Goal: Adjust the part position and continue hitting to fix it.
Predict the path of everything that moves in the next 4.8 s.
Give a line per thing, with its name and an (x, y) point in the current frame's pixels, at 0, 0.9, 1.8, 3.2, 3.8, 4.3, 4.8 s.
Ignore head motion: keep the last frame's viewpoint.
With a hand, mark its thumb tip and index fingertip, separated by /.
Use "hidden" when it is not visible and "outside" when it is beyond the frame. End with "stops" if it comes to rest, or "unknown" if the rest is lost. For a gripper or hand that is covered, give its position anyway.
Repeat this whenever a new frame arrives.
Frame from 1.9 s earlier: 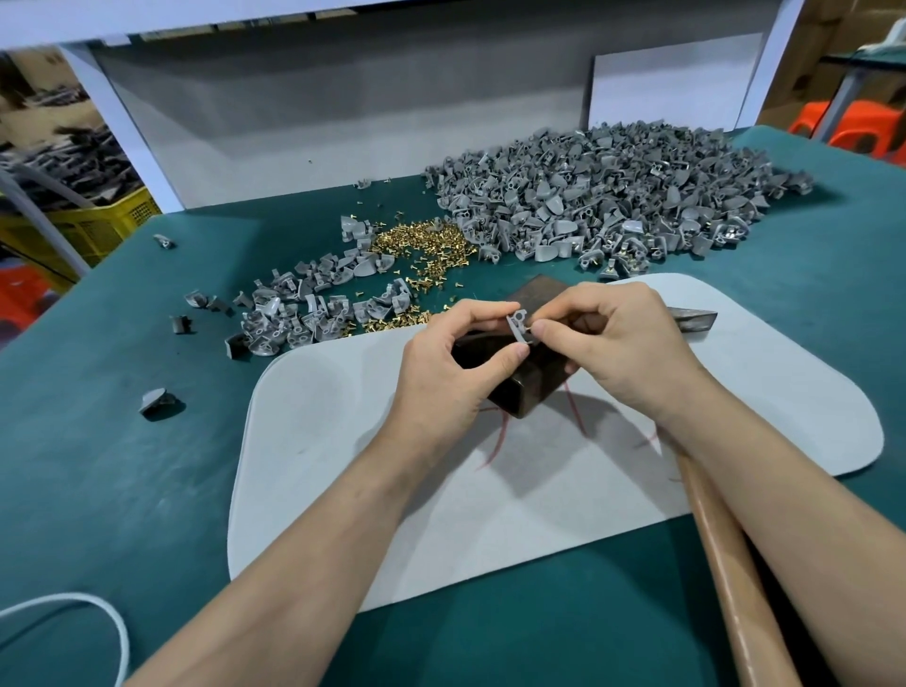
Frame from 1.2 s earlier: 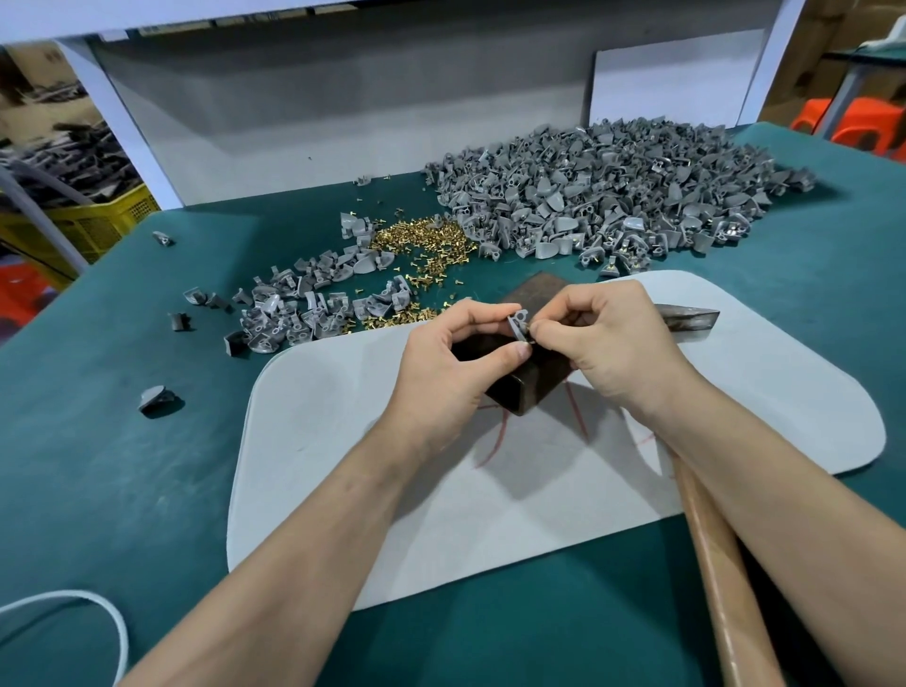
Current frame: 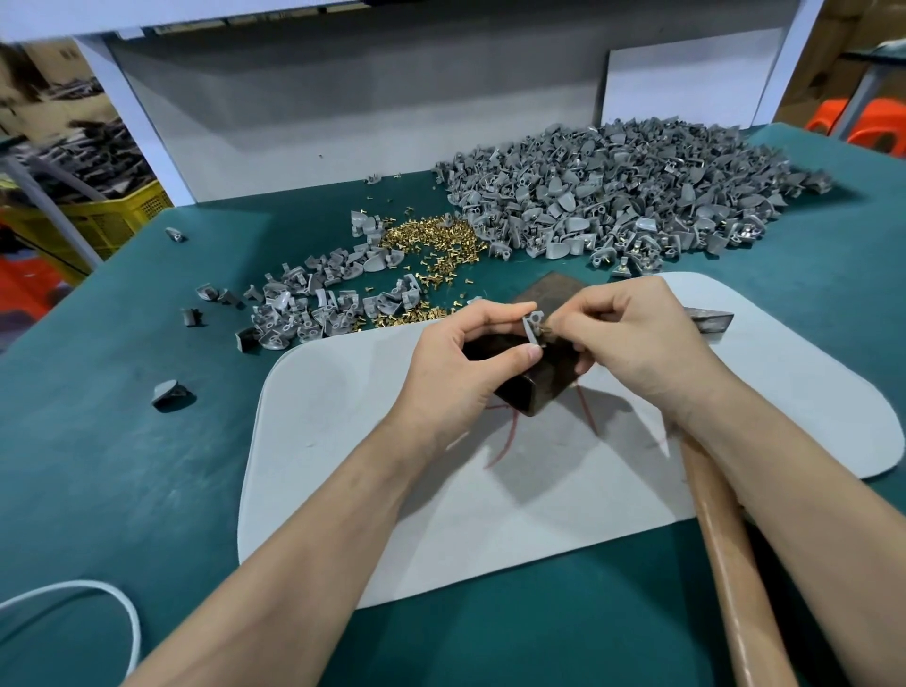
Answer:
small gray plastic part: (532, 327) (527, 330) (543, 296) (538, 311) (534, 315) (528, 308) (549, 316)
wooden-handled hammer: (716, 509) (704, 469) (709, 510) stops
small brass nail: (544, 329) (531, 327) (550, 294) hidden hidden (536, 308) (554, 305)
left hand: (536, 354)/(538, 310) (538, 353)/(525, 320) (520, 322)/(532, 304) (532, 332)/(531, 324) (528, 333)/(531, 337) (520, 320)/(524, 314) (541, 335)/(541, 308)
right hand: (546, 322)/(543, 338) (627, 349)/(696, 367) (555, 298)/(538, 302) (539, 316)/(544, 323) (535, 324)/(540, 330) (552, 305)/(543, 314) (558, 302)/(558, 297)

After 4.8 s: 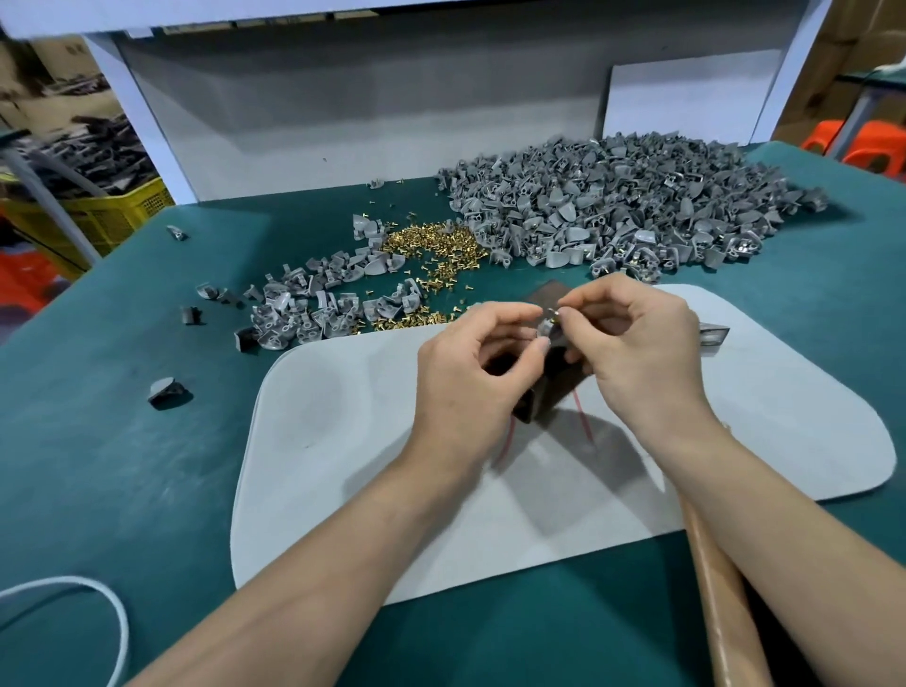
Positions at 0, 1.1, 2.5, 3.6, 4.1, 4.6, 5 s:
small gray plastic part: (548, 324) (527, 337) (529, 340) (529, 344) (536, 343) (541, 346) (534, 345)
wooden-handled hammer: (702, 523) (778, 409) (713, 430) (701, 459) (701, 459) (702, 436) (741, 392)
small brass nail: (553, 313) (527, 332) (528, 332) hidden (536, 336) stops
left hand: (540, 343)/(541, 315) (514, 340)/(519, 339) (514, 338)/(521, 346) (526, 343)/(529, 342) (522, 341)/(524, 345) (527, 343)/(530, 349) (520, 343)/(521, 345)
right hand: (557, 310)/(558, 305) (656, 261)/(646, 292) (654, 302)/(666, 307) (535, 329)/(535, 336) (545, 333)/(530, 335) (637, 332)/(679, 347) (652, 264)/(668, 281)

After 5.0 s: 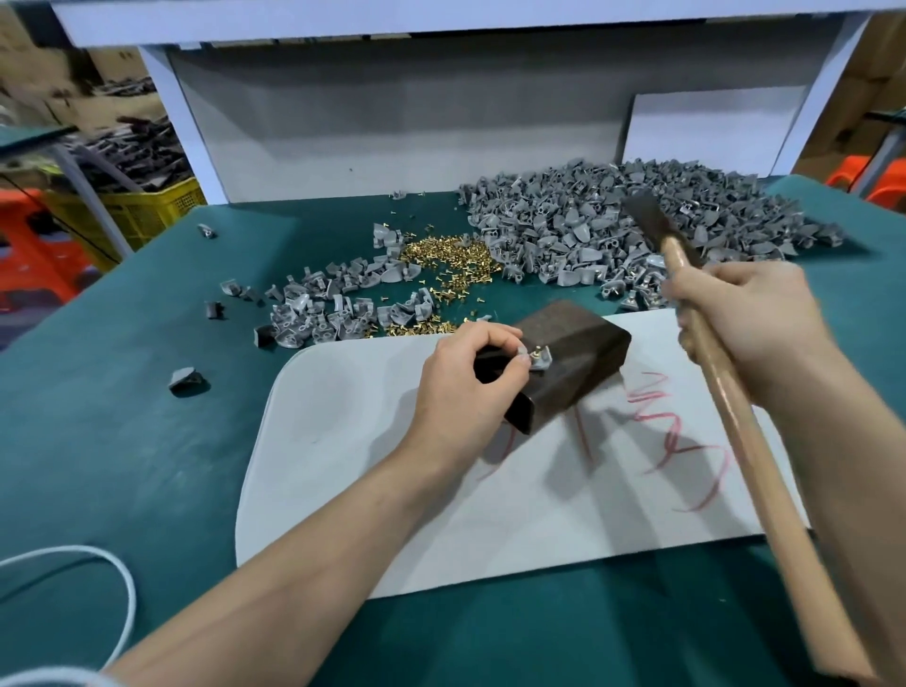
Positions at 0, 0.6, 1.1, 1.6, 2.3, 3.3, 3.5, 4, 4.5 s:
wooden-handled hammer: (739, 418) (707, 410) (673, 438) (659, 455) (657, 455) (648, 453) (648, 451) (698, 434) (713, 454)
left hand: (525, 356)/(526, 358) (526, 355)/(527, 353) (537, 355)/(543, 365) (537, 357)/(542, 362) (544, 358)/(549, 351) (542, 357)/(552, 341) (542, 356)/(553, 340) (535, 354)/(541, 345) (518, 350)/(527, 344)
right hand: (658, 288)/(672, 306) (587, 306)/(589, 346) (562, 344)/(563, 346) (545, 364)/(548, 367) (550, 356)/(551, 367) (544, 366)/(562, 380) (544, 366)/(561, 379) (594, 307)/(583, 341) (573, 324)/(601, 343)

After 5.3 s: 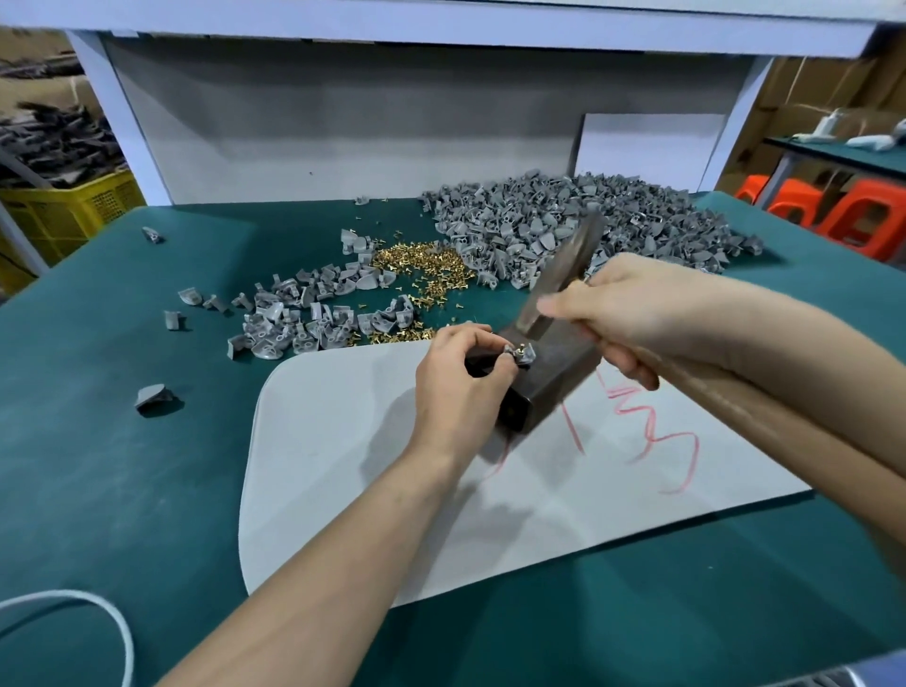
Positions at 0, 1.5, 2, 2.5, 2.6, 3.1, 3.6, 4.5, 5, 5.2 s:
wooden-handled hammer: (715, 394) (689, 422) (692, 431) (691, 438) (712, 407) (644, 458) (665, 458) (677, 447) (669, 457) (709, 411)
right hand: (540, 301)/(592, 335) (538, 296)/(559, 345) (542, 298)/(561, 334) (527, 292)/(551, 331) (541, 284)/(559, 328) (534, 347)/(541, 347) (528, 349)/(541, 345) (524, 350)/(526, 359) (553, 301)/(561, 317) (572, 304)/(580, 334)

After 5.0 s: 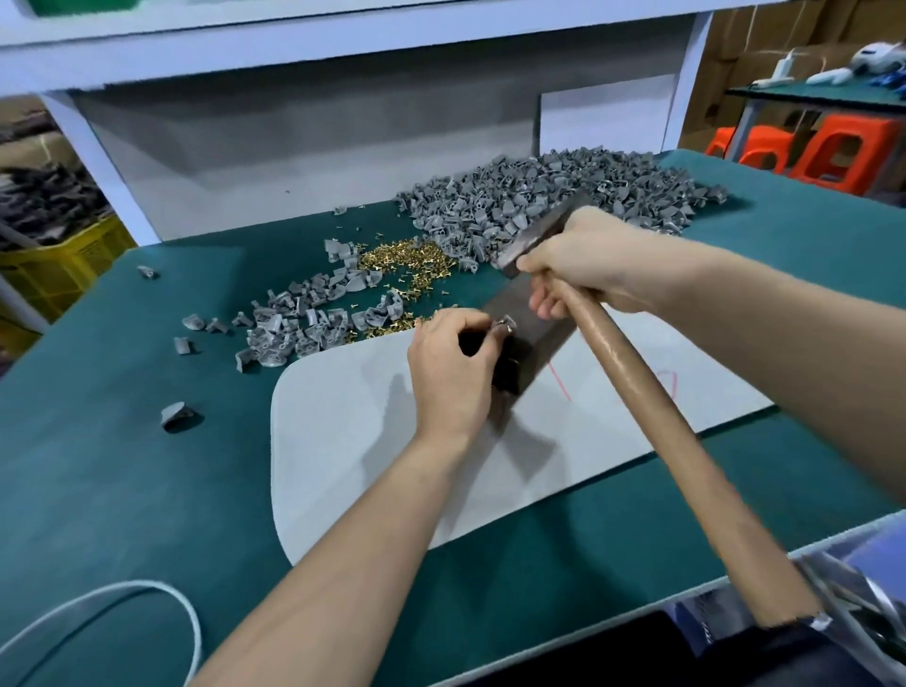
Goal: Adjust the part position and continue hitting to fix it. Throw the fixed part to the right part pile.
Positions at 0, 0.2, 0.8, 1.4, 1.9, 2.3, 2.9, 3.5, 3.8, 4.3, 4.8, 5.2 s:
wooden-handled hammer: (641, 390) (667, 342) (650, 362) (662, 344) (659, 316) (646, 325) (661, 312) (637, 401) (637, 416) stops
left hand: (500, 324)/(501, 325) (488, 326)/(495, 320) (491, 327)/(497, 314) (483, 329)/(492, 323) (485, 329)/(492, 323) (486, 331)/(492, 324) (487, 327)/(491, 323) (498, 327)/(506, 332) (498, 321)/(506, 322) (517, 328)/(512, 296) (523, 329)/(521, 289) (525, 331)/(524, 294)
right hand: (524, 271)/(533, 284) (540, 270)/(551, 296) (499, 264)/(516, 314) (495, 243)/(516, 293) (500, 208)/(527, 265) (487, 208)/(518, 272) (544, 194)/(546, 251) (577, 277)/(589, 292) (506, 322)/(497, 322) (510, 317)/(509, 319) (521, 325)/(520, 326) (526, 324)/(527, 326)

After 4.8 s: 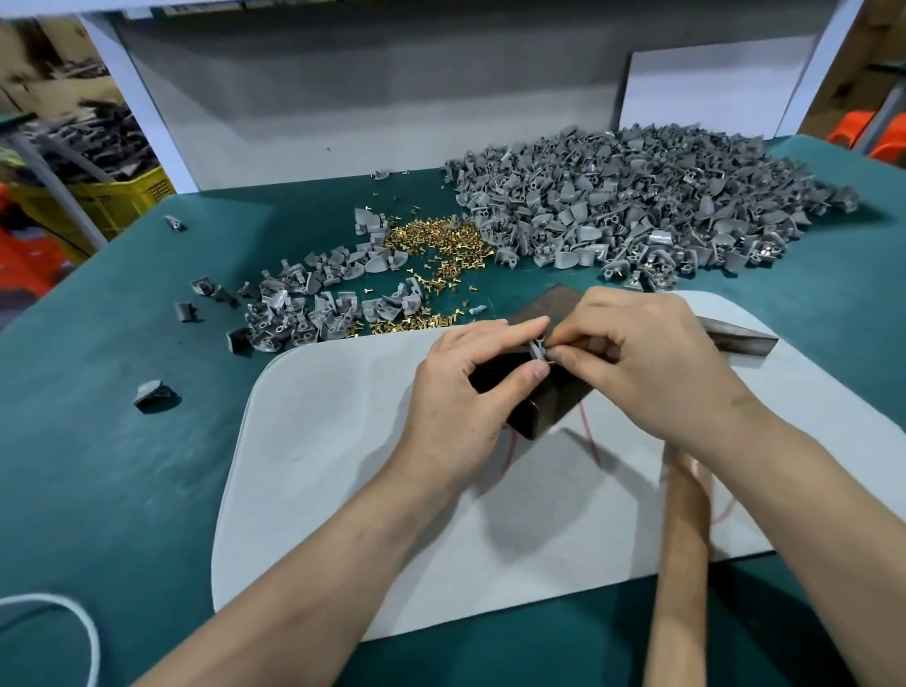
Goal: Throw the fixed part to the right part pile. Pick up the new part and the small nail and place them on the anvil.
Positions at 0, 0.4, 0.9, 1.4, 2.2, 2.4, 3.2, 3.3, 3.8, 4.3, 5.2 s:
wooden-handled hammer: (687, 510) (687, 510) (687, 510) (687, 510) (687, 510) (687, 486) (779, 503) (766, 506) (735, 495) (765, 475) (725, 516)
small brass nail: hidden hidden (551, 353) (549, 351) (546, 349) (531, 343) (527, 347) (528, 345) (530, 346) (530, 345) hidden
left hand: (549, 362)/(554, 311) (551, 365)/(557, 318) (554, 365)/(562, 322) (549, 367)/(556, 321) (542, 364)/(552, 314) (529, 364)/(542, 312) (517, 349)/(519, 341) (516, 352)/(519, 350) stops
right hand: (550, 351)/(548, 352) (556, 352)/(558, 354) (557, 352)/(553, 354) (545, 354)/(548, 361) (550, 351)/(545, 355) (651, 318)/(687, 353) (586, 288)/(587, 350) (576, 291)/(582, 351) (546, 281)/(569, 343) (646, 235)/(638, 289) (535, 346)/(534, 347)

